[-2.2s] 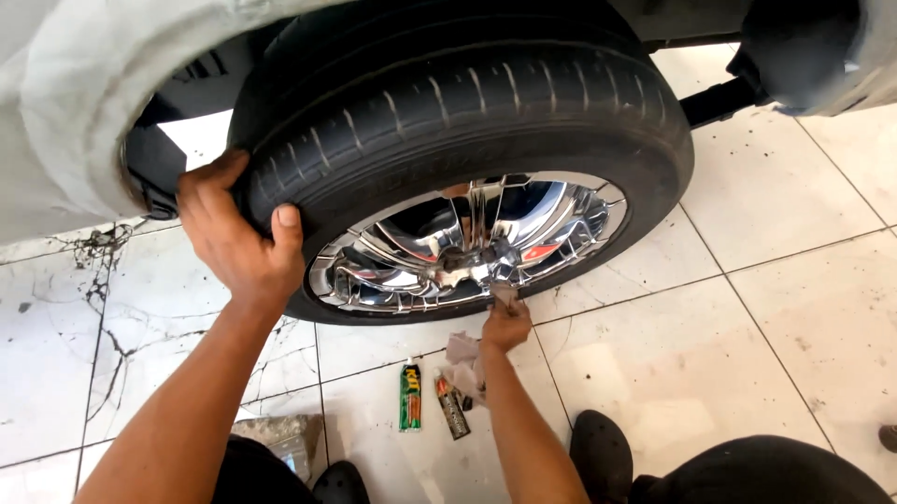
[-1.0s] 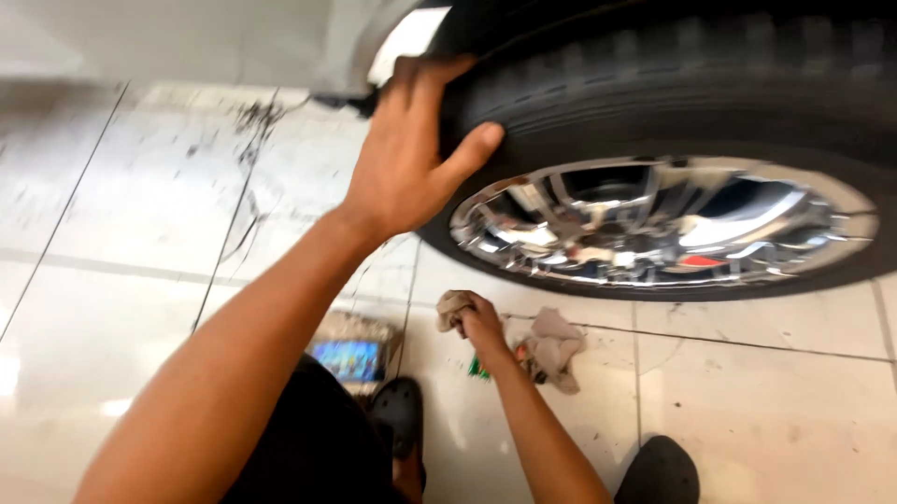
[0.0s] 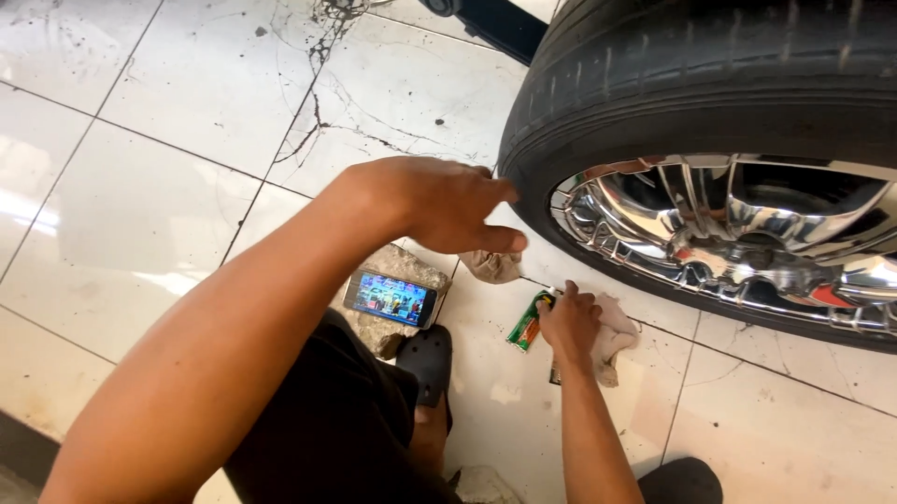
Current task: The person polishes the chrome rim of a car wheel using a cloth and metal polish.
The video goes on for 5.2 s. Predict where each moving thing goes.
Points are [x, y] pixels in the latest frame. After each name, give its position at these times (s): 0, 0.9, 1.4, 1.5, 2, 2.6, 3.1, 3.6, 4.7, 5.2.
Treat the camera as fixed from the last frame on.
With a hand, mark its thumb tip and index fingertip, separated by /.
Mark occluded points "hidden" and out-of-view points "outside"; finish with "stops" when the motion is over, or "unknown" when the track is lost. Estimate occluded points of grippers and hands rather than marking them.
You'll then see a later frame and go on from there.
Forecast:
green KIT polish tube: [530, 322] [528, 312] [548, 305] [548, 302] [528, 316] [612, 304] [687, 314] [697, 303] [693, 307] [722, 305]
left hand: [522, 244]/[504, 196] [527, 236]/[509, 195] [565, 235]/[537, 202] [566, 228]/[536, 199] [563, 224]/[539, 191] [563, 224]/[542, 188] stops
right hand: [538, 304]/[571, 284] [523, 296]/[536, 302] [547, 282]/[544, 287] [545, 280]/[542, 287] [520, 299]/[526, 300] [600, 278]/[594, 283] [685, 268]/[673, 266] [706, 249]/[687, 248] [707, 251]/[690, 251] [745, 255]/[720, 260]

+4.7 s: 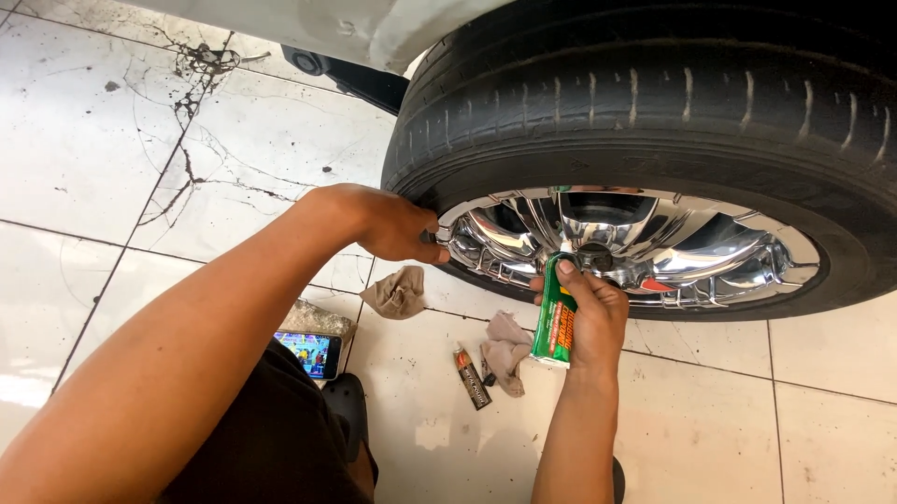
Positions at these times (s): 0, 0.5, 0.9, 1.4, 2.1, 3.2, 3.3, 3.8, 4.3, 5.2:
beige polishing cloth: [395, 293] [395, 293] [395, 293] [395, 293] [416, 316] [485, 310] [488, 303] [580, 338] [563, 256] [544, 249]
green KIT polish tube: [556, 312] [579, 307] [470, 349] [422, 395] stops
left hand: [446, 260]/[429, 225] [447, 261]/[430, 227] [452, 262]/[432, 230] [455, 260]/[432, 241] [454, 267]/[445, 233] [452, 279]/[442, 277] [449, 278]/[442, 274] [472, 271]/[464, 261] [491, 150]/[492, 143] [483, 154]/[472, 146]
right hand: [561, 264]/[550, 266] [589, 263]/[575, 270] [458, 332]/[460, 327] [433, 321]/[433, 323] [426, 326]/[421, 322] [518, 331]/[517, 309] [518, 340]/[521, 327] [588, 299]/[573, 295] [557, 261]/[573, 251] [550, 242]/[566, 241]

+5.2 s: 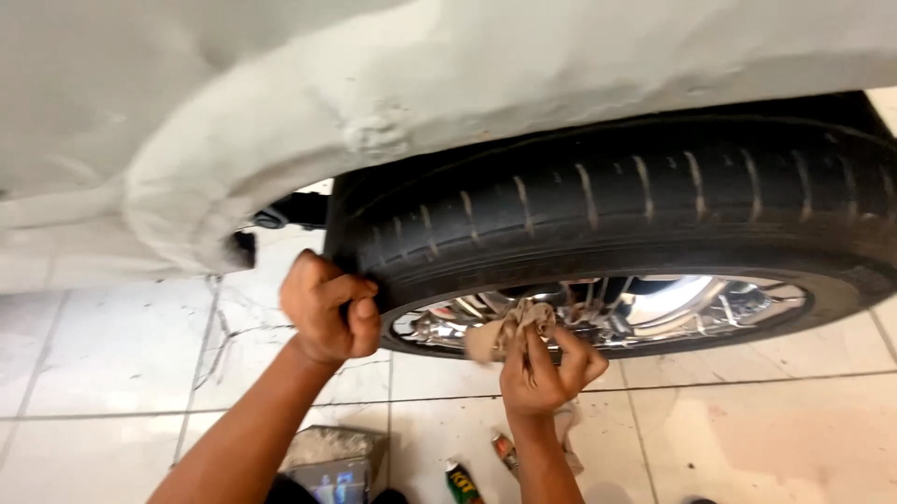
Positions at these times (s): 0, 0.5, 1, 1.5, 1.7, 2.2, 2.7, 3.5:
beige polishing cloth: [505, 330] [489, 313] [462, 325] [505, 331] [496, 325] [513, 321] [568, 364] [503, 328]
right hand: [512, 320]/[525, 315] [473, 303]/[486, 292] [468, 297]/[471, 286] [484, 327]/[493, 289] [464, 295]/[476, 282] [474, 308]/[478, 293] [514, 332]/[516, 318] [482, 311]/[484, 287]

